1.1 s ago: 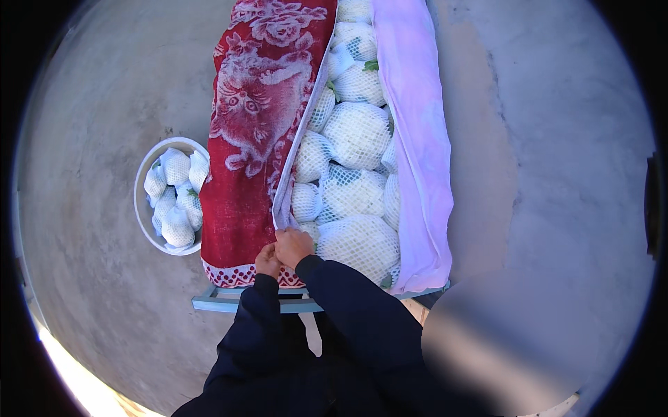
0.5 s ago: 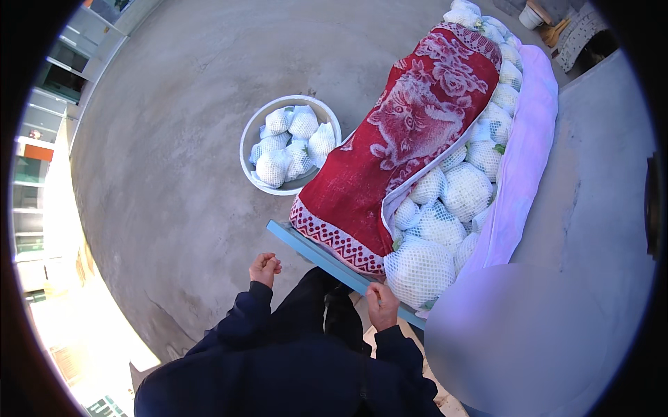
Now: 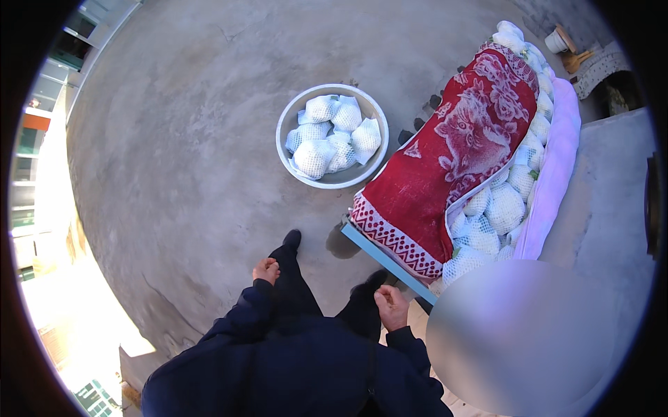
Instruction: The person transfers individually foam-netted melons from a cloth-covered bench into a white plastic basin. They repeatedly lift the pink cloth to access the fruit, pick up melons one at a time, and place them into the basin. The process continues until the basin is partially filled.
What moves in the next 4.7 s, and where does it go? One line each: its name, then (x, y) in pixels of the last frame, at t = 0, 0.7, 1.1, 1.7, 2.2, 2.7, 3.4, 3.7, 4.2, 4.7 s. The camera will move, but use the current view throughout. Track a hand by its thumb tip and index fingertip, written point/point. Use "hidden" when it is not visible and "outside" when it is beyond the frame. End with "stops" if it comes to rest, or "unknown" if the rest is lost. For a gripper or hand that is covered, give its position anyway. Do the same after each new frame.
white foam-netted round produce: (313, 157) (313, 157) (313, 157) (314, 158) (316, 149) (341, 119) (484, 236) (500, 236) stops
left hand: (276, 263)/(276, 261) (232, 199)/(231, 200) (258, 168)/(254, 169) (305, 151)/(296, 150) (303, 140)/(300, 142) (316, 105)/(320, 109) (481, 217)/(472, 210) (499, 221)/(491, 215) (489, 230)/(485, 220) (490, 226)/(483, 216)
right hand: (376, 295)/(380, 289) (280, 203)/(290, 202) (302, 169)/(310, 174) (327, 164)/(324, 171) (322, 155)/(323, 160) (348, 124)/(364, 139) (500, 244)/(487, 251) (514, 245)/(500, 250) (502, 254)/(505, 258) (502, 256)/(507, 261)

